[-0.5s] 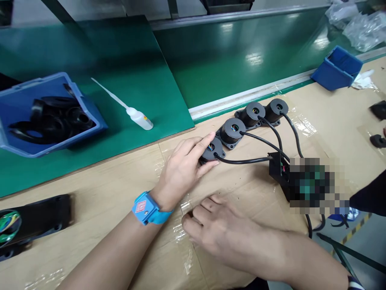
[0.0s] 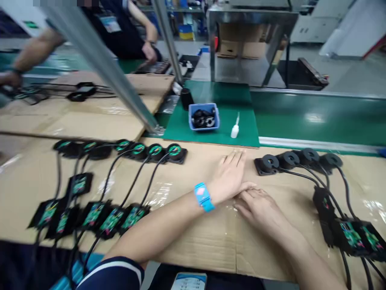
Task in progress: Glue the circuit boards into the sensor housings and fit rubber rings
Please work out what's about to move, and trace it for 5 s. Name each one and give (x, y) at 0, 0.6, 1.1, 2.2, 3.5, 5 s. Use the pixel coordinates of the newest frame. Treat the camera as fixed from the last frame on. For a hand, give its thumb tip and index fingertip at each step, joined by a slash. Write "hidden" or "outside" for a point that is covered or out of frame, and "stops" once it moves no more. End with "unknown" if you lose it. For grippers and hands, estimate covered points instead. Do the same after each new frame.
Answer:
white glue bottle: (235, 130) (235, 130) (235, 130) (235, 130) (236, 131) (264, 176)
black sensor housing with cable: (155, 152) (155, 152) (150, 161) (206, 183) (203, 183) (206, 185)
black sensor housing with cable: (176, 153) (176, 153) (176, 155) (219, 165) stops
left hand: (256, 183)/(246, 151) (84, 264)/(87, 256) (99, 215)/(113, 193) (209, 185)/(210, 161) unknown
right hand: (238, 204)/(235, 197) outside/(125, 275) outside (322, 252)/(322, 254) (229, 133)/(235, 129) (270, 172)/(257, 171)

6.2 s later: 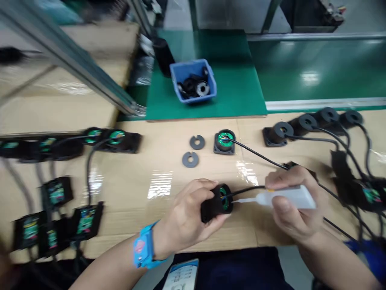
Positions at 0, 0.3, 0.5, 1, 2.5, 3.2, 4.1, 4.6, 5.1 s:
white glue bottle: (288, 197) (282, 193) (284, 194) (278, 194) hidden (270, 177) (280, 168) (296, 153) (290, 156)
black sensor housing with cable: (217, 202) (214, 200) (216, 201) (215, 201) (218, 198) (230, 199) stops
black sensor housing with cable: (224, 142) (224, 142) (224, 142) (224, 142) (224, 142) (224, 142) (224, 142) (224, 142) (215, 169)
left hand: (225, 213)/(217, 195) (224, 210)/(215, 195) (223, 209)/(213, 196) (224, 209)/(214, 199) (225, 209)/(215, 180) (228, 211)/(226, 185) (228, 212)/(225, 185) (230, 156)/(216, 133) (219, 173)/(221, 156)
right hand: (274, 201)/(271, 190) (272, 196)/(271, 187) (267, 194)/(265, 185) (263, 198)/(263, 186) unknown

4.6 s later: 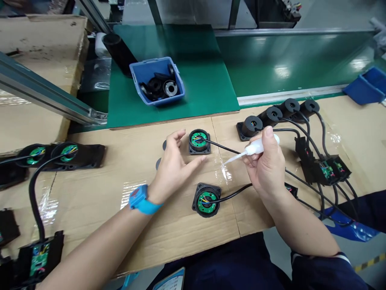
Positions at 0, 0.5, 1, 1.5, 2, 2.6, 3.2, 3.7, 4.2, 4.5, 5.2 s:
white glue bottle: (259, 146) (254, 150) (245, 163) (246, 170) (244, 165) (252, 154) (232, 151) (231, 151) (234, 149) (246, 133) (200, 92)
black sensor housing with cable: (199, 142) (189, 172) (188, 177) (188, 177) (190, 181) (194, 175) (200, 171) (200, 172) (198, 172) (200, 166) (200, 166)
left hand: (204, 156)/(187, 135) (193, 176)/(191, 159) (192, 180)/(191, 159) (194, 182)/(191, 160) (193, 184)/(194, 164) (196, 182)/(197, 163) (206, 183)/(200, 159) (205, 184)/(200, 159) (206, 183)/(200, 158) (175, 167)/(170, 148) (170, 167)/(163, 157)
right hand: (267, 126)/(255, 144) (255, 136)/(249, 150) (234, 161)/(236, 160) (234, 172)/(236, 162) (229, 165)/(234, 160) (244, 150)/(241, 152) (217, 153)/(225, 154) (216, 153)/(225, 154) (223, 144)/(229, 150) (244, 127)/(240, 126) (188, 90)/(192, 84)

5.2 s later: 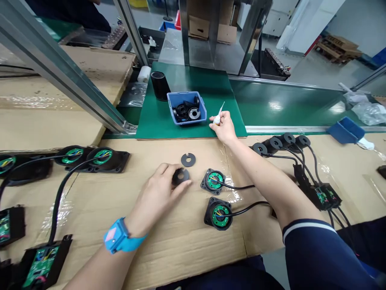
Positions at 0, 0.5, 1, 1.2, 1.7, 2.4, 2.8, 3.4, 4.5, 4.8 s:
black notched rubber ring: (180, 176) (222, 196) (219, 209) (205, 208) (227, 219) (228, 216) (222, 216) (219, 218) stops
left hand: (190, 179)/(183, 169) (224, 210)/(221, 183) (222, 218)/(212, 190) (206, 218)/(207, 195) (229, 236)/(234, 209) (214, 230)/(236, 215) (222, 236)/(231, 209) (213, 221)/(214, 201) (213, 199)/(218, 190) (214, 197)/(219, 189)
right hand: (209, 117)/(211, 113) (246, 197)/(247, 191) (241, 215)/(243, 215) (241, 220)/(243, 218) (240, 218)/(244, 216) (226, 255)/(228, 241) (223, 240)/(228, 237) (225, 236)/(230, 233) (227, 235)/(228, 233) (230, 235)/(229, 233)

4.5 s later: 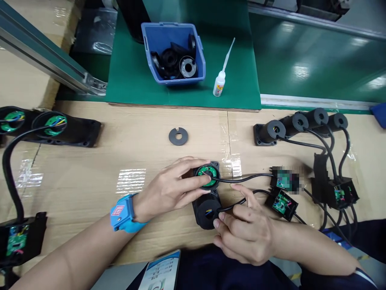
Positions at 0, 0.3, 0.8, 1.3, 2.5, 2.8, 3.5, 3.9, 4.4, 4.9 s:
black notched rubber ring: (179, 136) (179, 136) (179, 136) (179, 137) (213, 171) (211, 173) (208, 176) stops
left hand: (205, 190)/(212, 181) (205, 188)/(214, 179) (189, 163)/(188, 138) (191, 141)/(180, 133) (218, 191)/(227, 166) unknown
right hand: (217, 236)/(218, 231) (219, 238)/(219, 232) (219, 239)/(219, 232) (219, 236)/(219, 232) (220, 234)/(222, 237) (220, 249)/(220, 231) (205, 235)/(212, 190) (204, 231)/(212, 191) (203, 222)/(212, 190) (203, 217)/(213, 188)

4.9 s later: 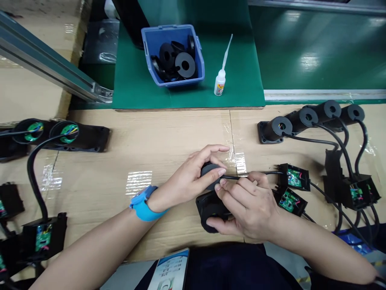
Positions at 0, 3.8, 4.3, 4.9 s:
black sensor housing with cable: (211, 211) hidden (209, 155) (209, 196)
black notched rubber ring: (213, 217) hidden (211, 154) (210, 196)
black notched rubber ring: (210, 174) hidden hidden (208, 183)

